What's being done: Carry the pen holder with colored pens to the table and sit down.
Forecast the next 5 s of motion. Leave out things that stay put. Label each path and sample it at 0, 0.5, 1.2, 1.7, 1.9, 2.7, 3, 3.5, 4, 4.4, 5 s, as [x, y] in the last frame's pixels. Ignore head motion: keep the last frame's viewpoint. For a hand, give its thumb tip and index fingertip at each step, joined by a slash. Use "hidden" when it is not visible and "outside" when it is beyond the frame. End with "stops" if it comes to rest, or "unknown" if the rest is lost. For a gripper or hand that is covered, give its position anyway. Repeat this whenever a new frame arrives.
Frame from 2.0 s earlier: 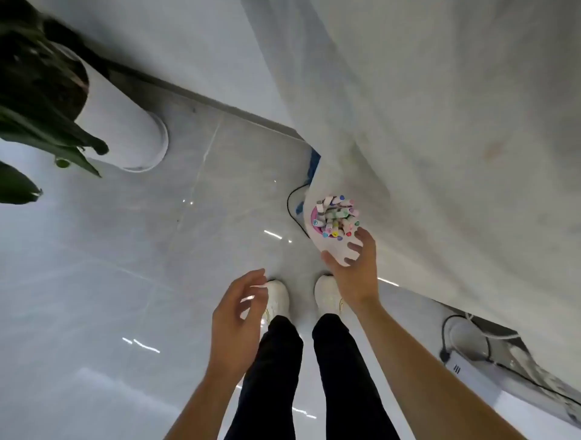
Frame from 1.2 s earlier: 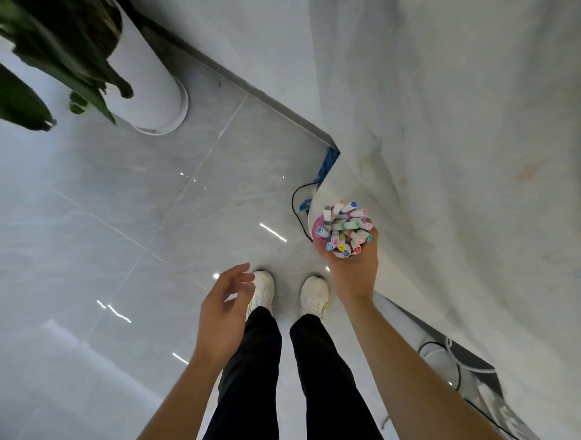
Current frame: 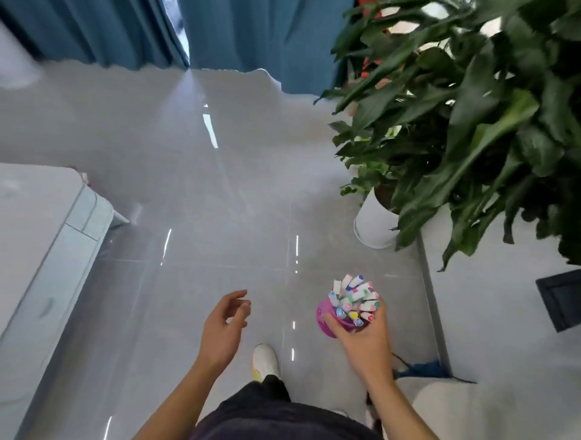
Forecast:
magenta pen holder: [343, 315] [262, 257] [201, 151] [188, 103] [177, 89] [119, 27] [107, 2] outside outside outside outside
bunch of white colored pens: [354, 299] [268, 243] [204, 140] [191, 94] [180, 80] [120, 20] outside outside outside outside outside
left hand: [244, 306]/[248, 293] [174, 274]/[177, 263] [137, 184]/[137, 176] [134, 136]/[133, 128] [126, 118]/[126, 111] [79, 64]/[78, 58] [69, 42]/[66, 37] [46, 20]/[43, 18] outside outside outside
right hand: [323, 318]/[361, 293] [248, 267]/[272, 239] [193, 164]/[207, 139] [180, 113]/[196, 97] [169, 98]/[186, 85] [112, 36]/[127, 26] [103, 11]/outside outside outside outside outside

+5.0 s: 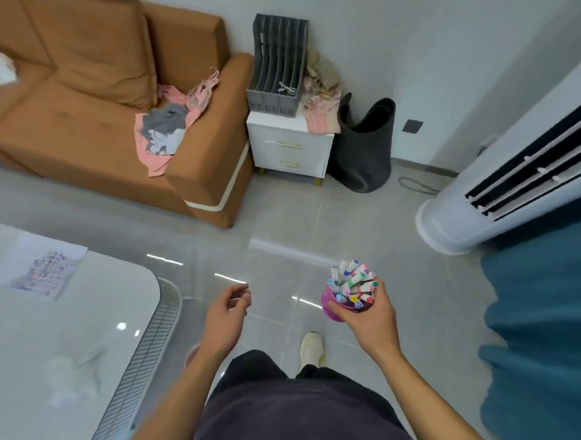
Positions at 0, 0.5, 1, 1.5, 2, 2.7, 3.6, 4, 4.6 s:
magenta pen holder: [345, 298] [290, 207] [198, 155] [113, 129] [54, 112] outside outside outside [21, 241]
bunch of white colored pens: [353, 283] [293, 194] [197, 144] [109, 120] [47, 106] outside outside outside [15, 246]
left hand: [247, 297]/[250, 286] [209, 247]/[211, 237] [143, 204]/[143, 195] [76, 197]/[75, 191] [35, 176]/[31, 171] outside outside [16, 222]/[8, 227] [37, 235]/[31, 249]
right hand: [328, 307]/[354, 277] [279, 219]/[291, 192] [189, 167]/[198, 142] [107, 143]/[108, 118] [53, 123]/[46, 107] outside outside outside [29, 233]/[1, 249]

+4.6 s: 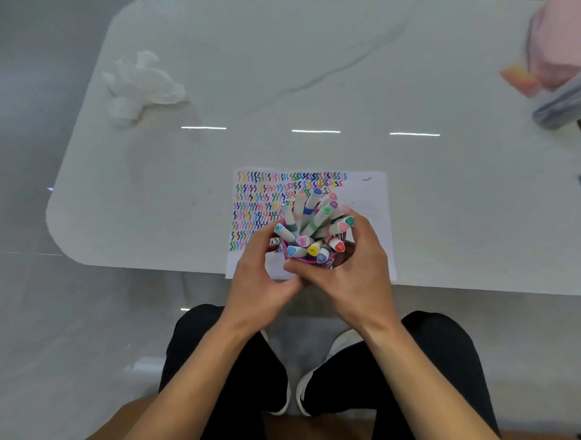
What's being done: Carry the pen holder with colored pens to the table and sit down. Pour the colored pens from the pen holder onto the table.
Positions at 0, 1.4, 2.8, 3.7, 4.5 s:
magenta pen holder: [311, 243] [244, 144] [231, 152] [233, 146] [239, 130]
bunch of white colored pens: [313, 227] [238, 115] [229, 113] [236, 107] [310, 102]
left hand: [306, 271]/[290, 234] [257, 148]/[226, 124] [248, 152]/[230, 125] [255, 150]/[230, 121] [253, 146]/[223, 114]
right hand: [286, 264]/[328, 207] [344, 174]/[347, 158] [195, 128]/[219, 86] [219, 94]/[225, 90] [340, 67]/[332, 72]

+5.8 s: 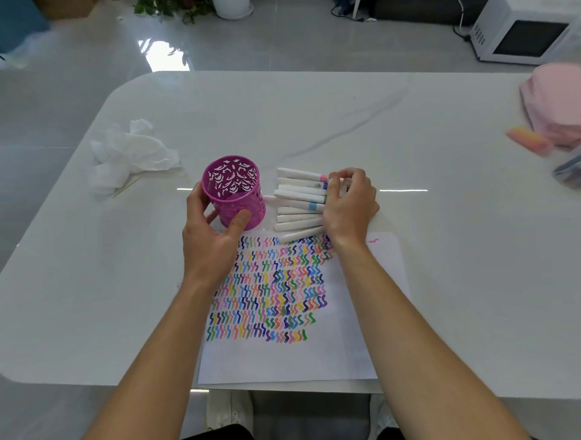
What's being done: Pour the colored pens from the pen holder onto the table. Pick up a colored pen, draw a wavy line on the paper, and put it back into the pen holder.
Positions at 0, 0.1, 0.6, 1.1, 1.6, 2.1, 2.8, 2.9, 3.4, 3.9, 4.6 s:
white pen with dark blue band: hidden hidden [324, 250] [324, 250] [333, 255] [357, 271] [375, 268] [368, 266] [376, 278] [370, 286] [390, 281]
left hand: [250, 212]/[213, 178] [250, 211]/[207, 176] [245, 247]/[204, 214] [250, 267]/[243, 251] [279, 266]/[281, 242] [327, 259]/[330, 234] [349, 271]/[352, 255] [346, 260]/[355, 259] [342, 264]/[352, 269] [334, 270]/[344, 277] [339, 260]/[346, 263]
right hand: [337, 175]/[339, 177] [336, 175]/[338, 176] [350, 211]/[355, 193] [365, 273]/[369, 259] [364, 240]/[362, 233] [366, 242]/[363, 238] [360, 255]/[353, 265] [357, 257]/[351, 267] [349, 273]/[355, 288] [342, 277]/[352, 297] [357, 270]/[365, 281]

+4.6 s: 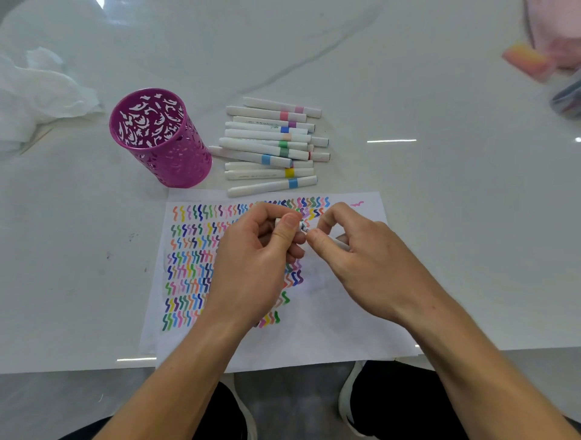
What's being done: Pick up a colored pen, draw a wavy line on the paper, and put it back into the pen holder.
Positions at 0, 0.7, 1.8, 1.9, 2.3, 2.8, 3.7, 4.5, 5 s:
white pen with dark blue band: [333, 240] [349, 245] [345, 238] [346, 238] [347, 241] [362, 236] [364, 226] [343, 219] [324, 198]
left hand: [290, 217]/[299, 220] [285, 224]/[288, 216] [274, 236]/[274, 229] [273, 237]/[274, 230] [273, 236]/[274, 229] [271, 235]/[272, 230] [266, 241]/[271, 230] [278, 233]/[289, 215] [271, 205]/[279, 192]
right hand: [311, 228]/[321, 239] [346, 219]/[323, 217] [319, 227]/[332, 229] [320, 226]/[332, 229] [317, 230]/[330, 233] [332, 216]/[342, 216] [329, 212]/[328, 218] [326, 213]/[321, 214] [331, 184]/[310, 201]

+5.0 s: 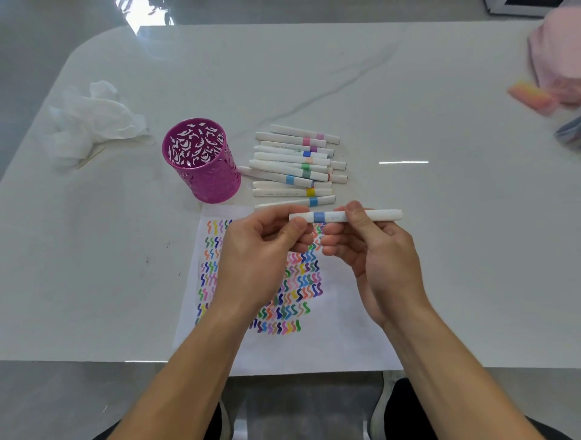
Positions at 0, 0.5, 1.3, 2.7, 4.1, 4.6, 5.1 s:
white pen with dark blue band: [345, 216] [335, 222] [187, 144] [205, 160] stops
white pen with light blue band: [296, 203] [296, 203] [296, 203] [296, 203] [302, 207] [310, 192] [348, 206]
left hand: [297, 221]/[304, 209] [290, 222]/[300, 212] [164, 144]/[155, 131] [251, 185]/[251, 168] [279, 200]/[286, 193] [289, 195]/[293, 185] [345, 221]/[341, 204]
right hand: [351, 204]/[332, 218] [340, 213]/[318, 217] [331, 216]/[323, 216] [362, 208]/[350, 211] [352, 224]/[347, 227] [349, 222]/[344, 222] [350, 199]/[338, 201]

